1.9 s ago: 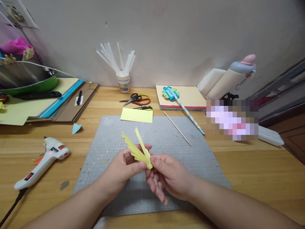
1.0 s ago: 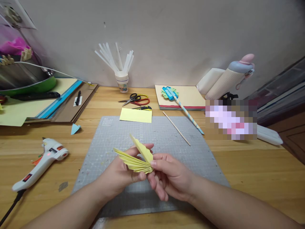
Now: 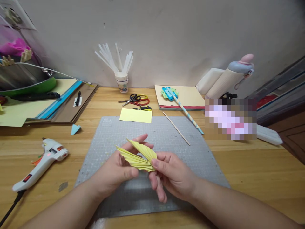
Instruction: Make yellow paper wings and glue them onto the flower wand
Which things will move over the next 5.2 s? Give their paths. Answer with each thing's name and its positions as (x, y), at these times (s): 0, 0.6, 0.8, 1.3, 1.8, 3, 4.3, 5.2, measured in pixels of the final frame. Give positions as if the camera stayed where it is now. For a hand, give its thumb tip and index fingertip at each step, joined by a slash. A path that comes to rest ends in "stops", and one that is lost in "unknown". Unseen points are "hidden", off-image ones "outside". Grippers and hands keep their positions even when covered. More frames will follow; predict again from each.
yellow pleated paper wings: (142, 160) (141, 157) (140, 159) (137, 149) (142, 151) (136, 164) (136, 164) (146, 151)
left hand: (138, 170)/(145, 138) (127, 148)/(130, 143) (128, 146)/(128, 145) (124, 136)/(126, 136) (130, 139)/(131, 141) (153, 181)/(155, 151) (158, 171)/(155, 152) (147, 151)/(145, 147)
right hand: (152, 159)/(148, 171) (150, 160)/(149, 172) (149, 163)/(148, 175) (147, 164)/(149, 163) (150, 160)/(151, 164) (147, 166)/(146, 174) (148, 167)/(143, 171) (149, 150)/(148, 151)

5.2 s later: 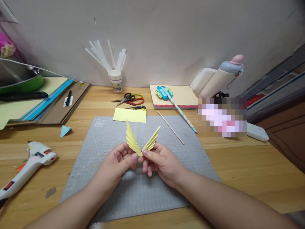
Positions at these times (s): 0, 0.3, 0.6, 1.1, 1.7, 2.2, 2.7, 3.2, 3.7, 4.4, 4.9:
yellow pleated paper wings: (140, 152) (139, 155) (140, 155) (139, 154) (139, 155) (131, 149) (129, 145) (125, 142) (121, 142) stops
paper flower wand: (175, 105) (175, 105) (175, 105) (175, 105) (175, 105) (175, 105) (175, 106) (125, 135) (123, 137) (122, 140) (119, 141)
left hand: (140, 152)/(139, 148) (140, 154)/(141, 156) (142, 156)/(143, 155) (142, 158)/(140, 156) (142, 159)/(140, 158) (136, 153)/(134, 153) (132, 147)/(131, 146) (129, 144)/(129, 144) (128, 145)/(128, 143) (127, 144)/(128, 143) (126, 144)/(128, 145)
right hand: (142, 151)/(142, 152) (142, 152)/(142, 152) (142, 151)/(143, 154) (140, 156)/(141, 157) (140, 155)/(142, 160) (150, 139)/(152, 130) (183, 117)/(181, 114) (137, 160)/(134, 169) (132, 165)/(129, 172) (130, 168)/(132, 170) (133, 164)/(134, 166)

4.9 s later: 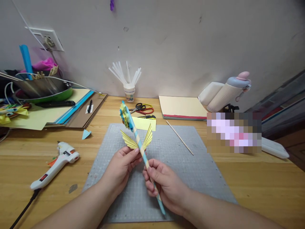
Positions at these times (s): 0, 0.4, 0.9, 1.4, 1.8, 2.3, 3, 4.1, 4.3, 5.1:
yellow pleated paper wings: (135, 146) (135, 144) (135, 146) (137, 147) (137, 148) (137, 147) (140, 151) (152, 166) (152, 167) (151, 169)
paper flower wand: (140, 144) (141, 144) (141, 144) (140, 142) (140, 141) (140, 141) (182, 114) (185, 120) stops
left hand: (140, 148)/(142, 149) (141, 148)/(142, 148) (142, 148)/(141, 149) (144, 149)/(141, 148) (144, 151)/(140, 148) (144, 150)/(141, 148) (143, 149)/(141, 148) (146, 166)/(151, 167) (147, 166)/(151, 168) (147, 167)/(149, 170)
right hand: (147, 166)/(147, 170) (147, 165)/(142, 169) (146, 166)/(142, 168) (145, 168)/(141, 170) (146, 170)/(141, 172) (146, 170)/(141, 173) (182, 128)/(184, 124) (157, 171)/(153, 164) (157, 166)/(153, 164) (153, 165)/(154, 166)

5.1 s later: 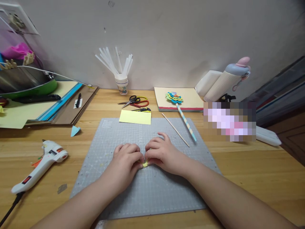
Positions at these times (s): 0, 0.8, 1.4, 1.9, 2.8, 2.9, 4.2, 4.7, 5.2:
yellow pleated paper wings: (145, 164) (145, 162) (147, 154) (144, 170) (147, 171) (147, 171) (148, 144) (149, 150) (151, 152)
left hand: (141, 163)/(143, 166) (134, 156)/(140, 161) (136, 157)/(137, 156) (147, 161)/(148, 163) (144, 153)/(141, 159) (145, 156)/(142, 162) (144, 155)/(140, 158) (144, 157)/(137, 163) (146, 160)/(141, 165)
right hand: (147, 160)/(148, 161) (157, 152)/(150, 157) (154, 144)/(156, 147) (143, 164)/(147, 165) (146, 159)/(149, 161) (144, 161)/(147, 163) (146, 153)/(146, 152) (147, 164)/(148, 165) (145, 160)/(147, 162)

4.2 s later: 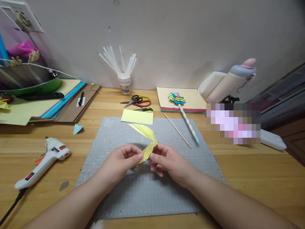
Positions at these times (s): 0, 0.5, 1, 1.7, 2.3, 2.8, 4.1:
yellow pleated paper wings: (151, 144) (152, 150) (153, 152) (155, 158) (152, 150) (152, 154) (146, 162)
left hand: (147, 155)/(142, 158) (147, 157)/(140, 163) (149, 160)/(143, 165) (149, 171)/(142, 174) (148, 163)/(141, 166) (146, 165)/(141, 173) (137, 156)/(143, 158)
right hand: (149, 153)/(148, 152) (150, 164)/(150, 165) (148, 160)/(150, 162) (147, 170)/(152, 174) (149, 160)/(148, 162) (146, 165)/(148, 170) (153, 165)/(151, 165)

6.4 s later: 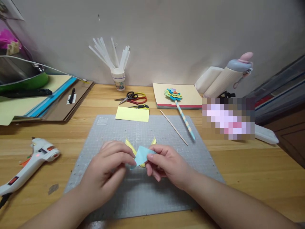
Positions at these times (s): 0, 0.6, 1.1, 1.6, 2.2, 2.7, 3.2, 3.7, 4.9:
light blue paper scrap: (143, 155) (140, 177) (140, 176) (139, 177) (139, 177) (141, 171) (143, 163) (141, 163) (137, 168)
left hand: (126, 163)/(136, 166) (142, 172)/(139, 175) (143, 166)/(141, 174) (144, 168)/(137, 174) (143, 168)/(140, 172) (134, 164)/(139, 166) (130, 161)/(133, 167) (133, 165)/(138, 167) (134, 165)/(133, 174)
right hand: (146, 154)/(148, 163) (142, 164)/(146, 174) (142, 165)/(148, 175) (141, 167)/(148, 176) (142, 162)/(146, 174) (142, 161)/(148, 174) (146, 153)/(154, 168) (142, 161)/(143, 174) (138, 169)/(139, 177)

